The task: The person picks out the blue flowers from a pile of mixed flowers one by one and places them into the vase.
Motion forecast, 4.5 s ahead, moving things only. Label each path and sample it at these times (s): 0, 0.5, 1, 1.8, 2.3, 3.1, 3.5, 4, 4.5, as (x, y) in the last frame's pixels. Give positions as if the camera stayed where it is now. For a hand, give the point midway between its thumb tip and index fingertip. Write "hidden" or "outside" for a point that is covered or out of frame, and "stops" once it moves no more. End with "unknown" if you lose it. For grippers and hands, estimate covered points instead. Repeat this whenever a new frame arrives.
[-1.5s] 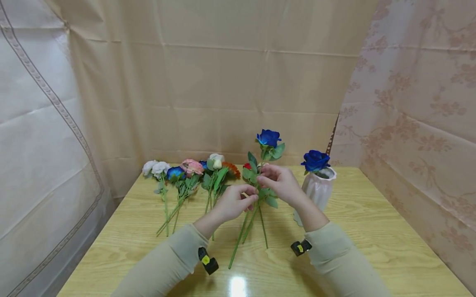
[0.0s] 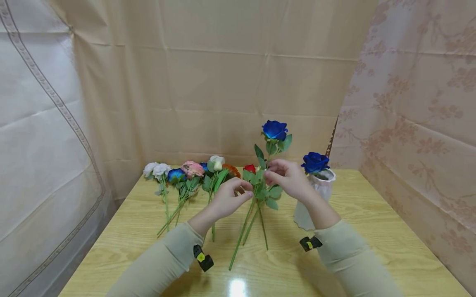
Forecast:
blue rose: (272, 147) (286, 138) (304, 128) (341, 116) (361, 109) (382, 100) (384, 98) (377, 108) (362, 124)
left hand: (254, 191) (259, 186) (265, 181) (274, 177) (279, 174) (287, 170) (291, 169) (293, 171) (293, 176)
right hand: (265, 171) (277, 163) (293, 155) (320, 142) (336, 135) (353, 127) (355, 126) (350, 134) (341, 148)

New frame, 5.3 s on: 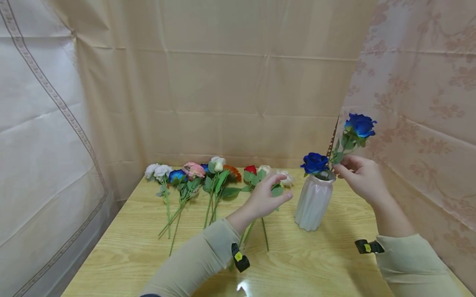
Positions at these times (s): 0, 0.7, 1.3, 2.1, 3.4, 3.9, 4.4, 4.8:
blue rose: (352, 142) (353, 151) (339, 151) (341, 155) (337, 156) stops
left hand: (290, 185) (290, 187) (290, 189) (290, 192) (284, 188) (279, 191) (275, 193) (270, 194)
right hand: (335, 168) (337, 165) (333, 169) (339, 169) (340, 172) (334, 180) (328, 183) (323, 186)

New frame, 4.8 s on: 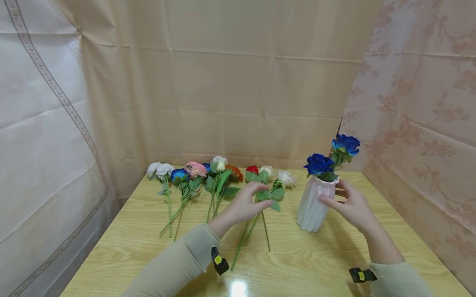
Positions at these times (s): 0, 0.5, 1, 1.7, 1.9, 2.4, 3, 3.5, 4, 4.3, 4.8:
left hand: (272, 195) (262, 192) (248, 185) (230, 173) (225, 169) (218, 166) (218, 167) (219, 171) (222, 181) (224, 184) (237, 188)

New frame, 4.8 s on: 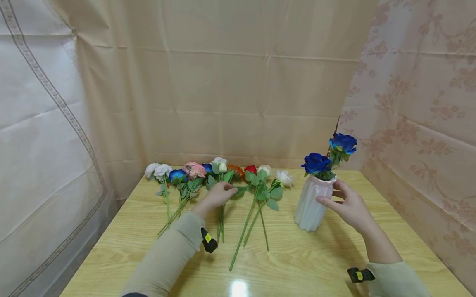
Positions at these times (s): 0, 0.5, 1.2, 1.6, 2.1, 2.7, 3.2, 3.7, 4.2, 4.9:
bunch of white and orange flowers: (227, 179) (227, 181) (232, 179) (238, 180) stops
left hand: (236, 188) (226, 186) (239, 188) (251, 192) (243, 192) (253, 194) (245, 203) (227, 200) (224, 187) (220, 189)

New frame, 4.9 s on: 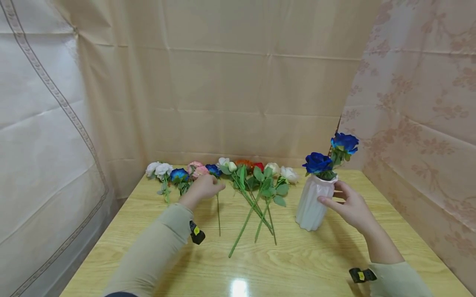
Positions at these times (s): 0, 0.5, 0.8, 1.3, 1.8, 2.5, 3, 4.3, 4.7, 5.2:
blue rose: (214, 176) (214, 176) (214, 176) (214, 176) (214, 176) (215, 180) (215, 180) (216, 168) (228, 161) (231, 149)
left hand: (220, 188) (219, 198) (221, 201) (219, 201) (218, 199) (218, 200) (219, 203) (219, 189) (225, 182) (233, 177)

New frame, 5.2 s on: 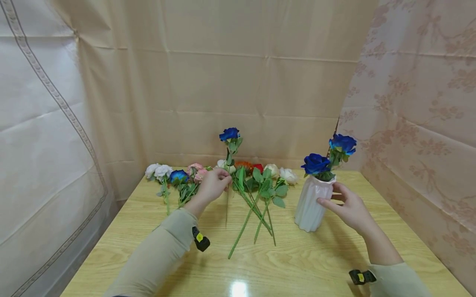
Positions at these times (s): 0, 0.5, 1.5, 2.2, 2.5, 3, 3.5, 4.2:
right hand: (324, 190) (324, 190) (324, 190) (331, 185) (333, 184) (334, 184) (322, 185) (291, 184)

